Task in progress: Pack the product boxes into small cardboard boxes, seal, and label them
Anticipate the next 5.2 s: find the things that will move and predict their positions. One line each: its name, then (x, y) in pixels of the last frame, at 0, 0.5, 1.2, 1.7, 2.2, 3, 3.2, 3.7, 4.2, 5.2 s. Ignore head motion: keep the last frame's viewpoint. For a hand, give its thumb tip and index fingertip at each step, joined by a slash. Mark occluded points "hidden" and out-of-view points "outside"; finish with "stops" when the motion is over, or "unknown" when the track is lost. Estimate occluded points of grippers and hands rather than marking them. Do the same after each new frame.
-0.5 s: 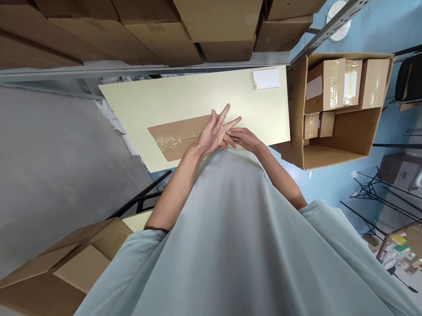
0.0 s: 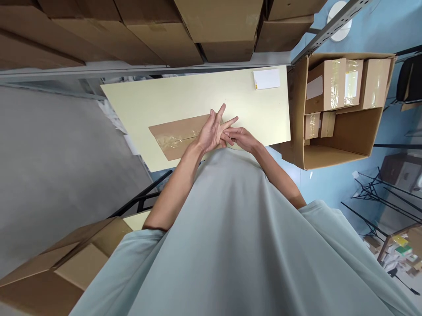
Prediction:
small taped cardboard box: (181, 137) (181, 137) (181, 137) (181, 137) (181, 137) (183, 136) (183, 134) (187, 134) (205, 111) (203, 105)
left hand: (210, 106)/(222, 104) (207, 107)/(222, 104) (213, 108)/(224, 105) (208, 107)/(224, 102) (195, 106)/(210, 103) (168, 140)/(166, 137) (168, 138)/(168, 137) (171, 133)/(163, 129) (200, 133)/(181, 122) (257, 96)/(251, 85)

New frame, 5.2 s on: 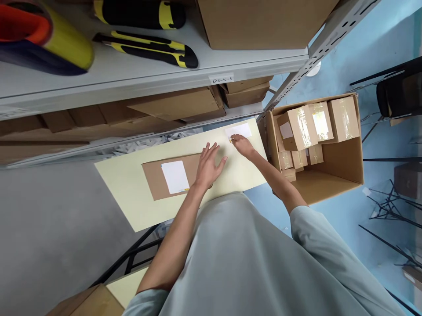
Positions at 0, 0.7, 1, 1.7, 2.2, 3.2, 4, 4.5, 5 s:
white adhesive label: (239, 132) (250, 128) (254, 127) (213, 175) (139, 233) (113, 231) (116, 247) (102, 244) (111, 242)
label backing paper: hidden hidden hidden hidden hidden hidden (82, 252) outside outside
left hand: (226, 158)/(222, 147) (243, 143)/(242, 128) (246, 144)/(247, 129) (210, 187)/(215, 183) (103, 264)/(133, 232) (74, 293)/(97, 273) (93, 266)/(105, 258) unknown
right hand: (236, 142)/(230, 144) (258, 123)/(259, 122) (264, 123)/(263, 127) (205, 199)/(208, 191) (125, 240)/(155, 228) (105, 234)/(140, 219) (97, 256)/(116, 250) (111, 257)/(122, 253) (105, 264)/(128, 252)

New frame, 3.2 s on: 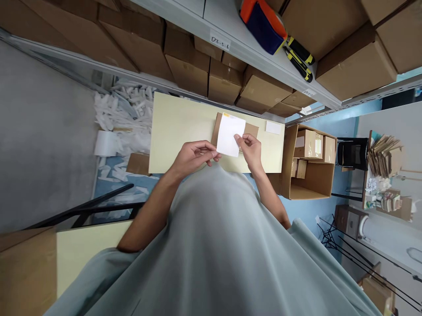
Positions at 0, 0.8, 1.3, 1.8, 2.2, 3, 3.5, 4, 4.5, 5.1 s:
white adhesive label: (230, 135) (218, 150) (202, 145) (225, 143) (247, 141) (246, 143) (247, 148) (251, 149) (244, 148) (235, 151)
label backing paper: hidden (207, 139) (140, 104) (29, 48) hidden hidden hidden hidden hidden hidden
left hand: (221, 153)/(216, 155) (212, 150)/(211, 152) unknown
right hand: (233, 133)/(235, 140) (221, 144)/(222, 149) (221, 151)/(221, 155) (233, 148)/(234, 152) (256, 140)/(255, 147) (269, 141)/(263, 150) (270, 141)/(266, 149) (272, 143)/(268, 152) (261, 144)/(256, 155) (253, 145)/(252, 154)

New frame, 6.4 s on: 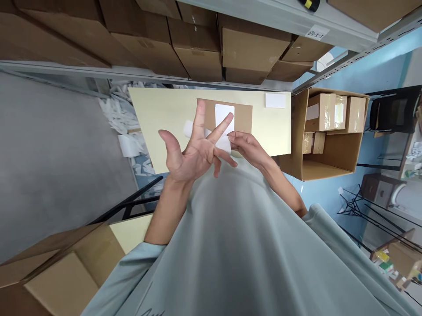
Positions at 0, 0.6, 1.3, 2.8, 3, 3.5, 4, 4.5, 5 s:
white adhesive label: (212, 137) (233, 119) (228, 139) (215, 140) (223, 130) (226, 122) stops
left hand: (167, 103)/(210, 103) (214, 125)/(211, 134) (224, 138)/(212, 136) (213, 141)/(212, 139) (215, 134)/(213, 135) (215, 126)/(215, 129) (213, 124)/(214, 128) (218, 123)/(214, 118) (226, 134)/(220, 110)
right hand: (221, 134)/(227, 144) (232, 139)/(236, 141) (222, 160)/(225, 163) (229, 146)/(228, 150) (233, 137)/(236, 141) (234, 124)/(235, 129) (234, 122)/(232, 128) (230, 124)/(232, 122) (220, 133)/(223, 111)

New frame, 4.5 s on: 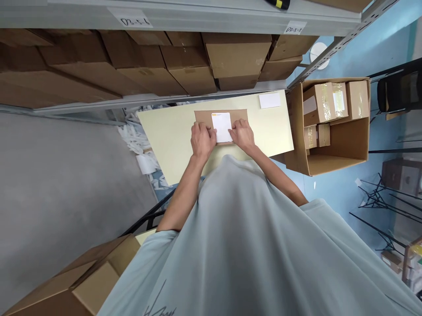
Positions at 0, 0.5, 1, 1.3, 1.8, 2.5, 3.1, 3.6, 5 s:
small taped cardboard box: (222, 126) (222, 126) (222, 126) (222, 126) (227, 126) (260, 139) (312, 177) (363, 175) (343, 136)
white adhesive label: (222, 127) (222, 127) (221, 126) (221, 128) (221, 124) (265, 144) (299, 159) hidden hidden
left hand: (216, 130)/(212, 126) (224, 140)/(217, 117) (223, 129)/(219, 115) (218, 140)/(215, 126) (217, 148)/(199, 139) unknown
right hand: (227, 129)/(230, 127) (219, 139)/(220, 118) (219, 127)/(219, 113) (228, 137)/(226, 122) (246, 141)/(245, 132) (266, 131)/(265, 135) (314, 177)/(308, 172) (368, 171)/(354, 167) unknown

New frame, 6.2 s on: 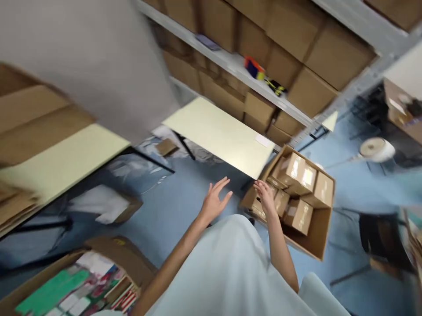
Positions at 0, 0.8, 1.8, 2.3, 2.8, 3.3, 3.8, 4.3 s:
left hand: (230, 192)/(231, 181) outside unknown
right hand: (258, 182)/(258, 182) outside unknown

